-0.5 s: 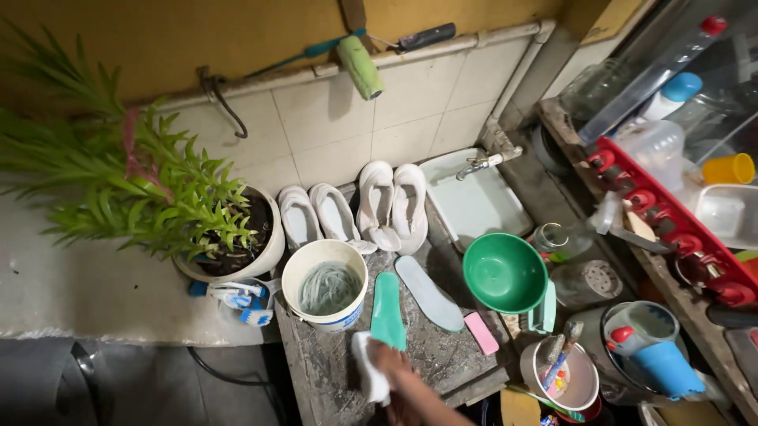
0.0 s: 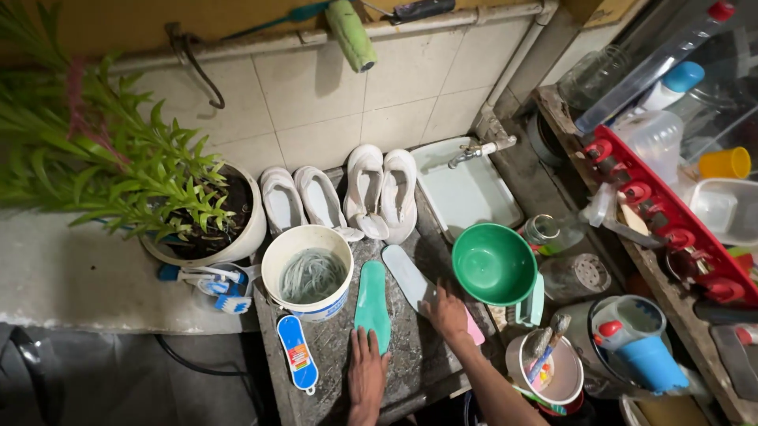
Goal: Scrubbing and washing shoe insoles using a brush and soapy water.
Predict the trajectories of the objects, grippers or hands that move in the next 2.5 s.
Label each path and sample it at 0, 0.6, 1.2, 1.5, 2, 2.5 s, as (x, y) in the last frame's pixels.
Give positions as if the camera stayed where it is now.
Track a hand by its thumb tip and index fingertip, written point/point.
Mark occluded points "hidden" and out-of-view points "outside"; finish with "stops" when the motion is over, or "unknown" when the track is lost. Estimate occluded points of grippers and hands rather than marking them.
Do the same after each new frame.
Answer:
green and grey insole: (372, 306) (376, 305) (363, 305) (362, 311) (392, 303) (390, 297)
green and grey insole: (412, 282) (411, 313) (385, 314) (378, 318) (378, 316) (377, 307)
left hand: (390, 355)/(369, 330) (369, 341)/(370, 332) (367, 351)/(366, 341) (379, 344)/(362, 332) (376, 333)/(373, 330) (380, 349)/(370, 329)
right hand: (423, 303)/(438, 278) (427, 323)/(426, 315) (383, 367)/(375, 332) (390, 353)/(392, 321) (386, 363)/(390, 313) (388, 328)/(386, 318)

